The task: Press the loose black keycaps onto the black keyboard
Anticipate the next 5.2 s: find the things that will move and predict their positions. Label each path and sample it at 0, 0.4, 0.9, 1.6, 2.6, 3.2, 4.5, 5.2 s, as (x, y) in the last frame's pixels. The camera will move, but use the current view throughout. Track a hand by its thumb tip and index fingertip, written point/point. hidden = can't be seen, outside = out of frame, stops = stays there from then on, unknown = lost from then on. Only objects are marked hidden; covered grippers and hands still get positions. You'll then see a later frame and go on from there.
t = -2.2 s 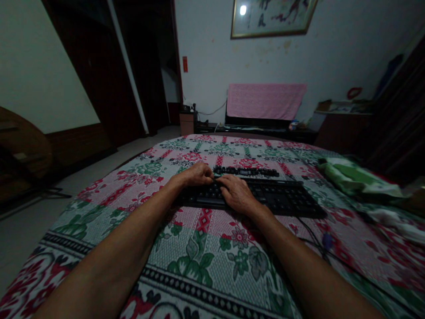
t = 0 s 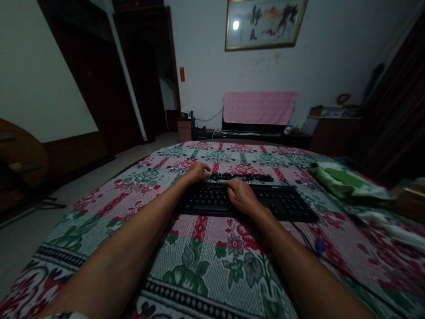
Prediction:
black keycap: (210, 175) (210, 176) (210, 177) (212, 185) stops
left hand: (209, 176)/(210, 171) (210, 179)/(210, 173) (209, 180)/(208, 178) (211, 187)/(211, 183) (214, 186)/(217, 183) (212, 189)/(213, 186) stops
right hand: (229, 188)/(222, 184) (229, 190)/(222, 186) (229, 190)/(222, 188) (227, 190)/(219, 185) (221, 187)/(218, 181) (225, 190)/(215, 185) (224, 193)/(215, 191) (224, 193)/(215, 191)

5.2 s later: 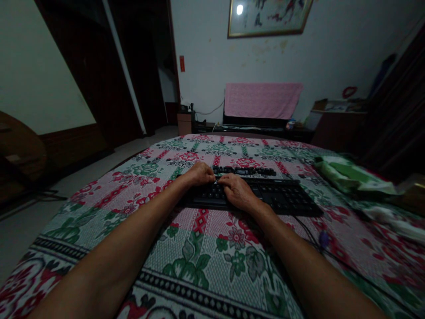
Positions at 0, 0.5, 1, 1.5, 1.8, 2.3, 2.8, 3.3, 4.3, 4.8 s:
black keycap: hidden hidden hidden (216, 168) (216, 168) (216, 169) (216, 167) (213, 174) (215, 176) (221, 179)
left hand: (213, 179)/(213, 181) (213, 179)/(215, 181) (214, 179)/(213, 182) (212, 171)/(214, 169) (214, 171)/(216, 167) (214, 174)/(215, 170) (214, 172)/(216, 168) (213, 176)/(216, 171) (212, 178)/(214, 175) (217, 182)/(219, 180)
right hand: (225, 186)/(217, 184) (225, 186)/(217, 184) (225, 187)/(216, 184) (237, 181)/(228, 177) (237, 182)/(228, 178) (237, 182)/(228, 178) (237, 181)/(228, 178) (235, 183)/(227, 178) (234, 183)/(226, 179) (233, 184)/(223, 179)

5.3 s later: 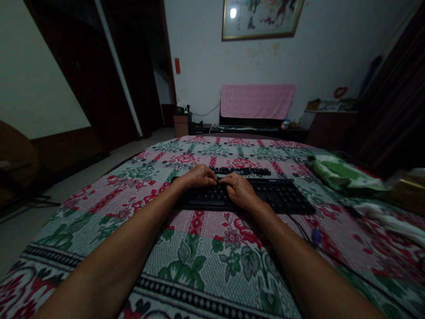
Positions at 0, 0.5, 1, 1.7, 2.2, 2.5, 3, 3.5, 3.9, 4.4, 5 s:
black keycap: hidden hidden hidden hidden hidden (214, 169) (214, 169) (217, 170) (219, 170) (220, 181) (222, 181)
left hand: (214, 183)/(216, 182) (214, 182)/(217, 182) (214, 181)/(217, 183) (214, 179)/(216, 179) (216, 178)/(214, 181) (214, 178)/(213, 182) (215, 171)/(216, 168) (216, 173)/(216, 171) (219, 173)/(219, 171) (219, 183)/(221, 182) (219, 184)/(221, 183)
right hand: (228, 185)/(219, 183) (228, 186)/(217, 182) (228, 187)/(217, 184) (231, 184)/(220, 179) (235, 189)/(225, 184) (243, 189)/(235, 186) (243, 189)/(235, 186) (243, 190)/(234, 186) (243, 190)/(234, 187) (243, 189)/(234, 187) (232, 188)/(224, 182)

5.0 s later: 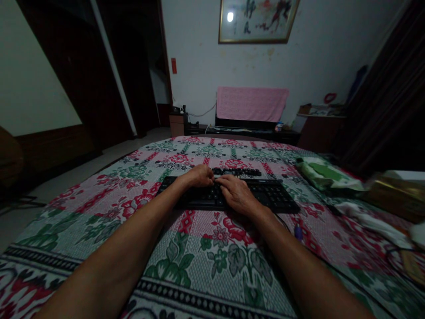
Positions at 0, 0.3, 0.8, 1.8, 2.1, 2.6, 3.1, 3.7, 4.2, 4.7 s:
black keycap: hidden hidden hidden (216, 171) (214, 170) (213, 171) (215, 171) (218, 177) (218, 181) (218, 182)
left hand: (211, 184)/(212, 183) (212, 184)/(213, 183) (211, 180)/(213, 180) (203, 176)/(200, 180) (203, 176)/(200, 179) (203, 177)/(201, 179) (203, 177)/(200, 179) (214, 180)/(217, 176) (215, 183)/(218, 181) (215, 184)/(217, 183)
right hand: (223, 188)/(215, 182) (221, 190)/(213, 184) (221, 191)/(214, 185) (218, 172)/(215, 170) (216, 172)/(214, 170) (216, 173)/(213, 171) (217, 171)/(218, 170) (222, 182)/(221, 180) (220, 184)/(216, 181) (220, 185)/(215, 183)

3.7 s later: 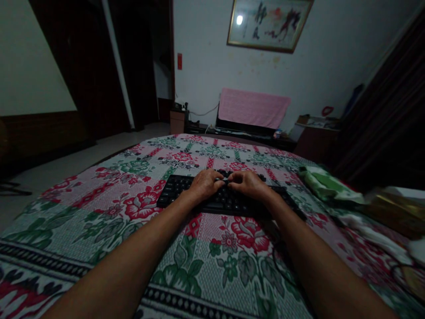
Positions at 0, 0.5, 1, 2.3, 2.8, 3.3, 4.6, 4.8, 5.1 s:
left hand: (222, 182)/(224, 179) (223, 186)/(224, 184) (223, 187)/(224, 186) (219, 188)/(227, 187) stops

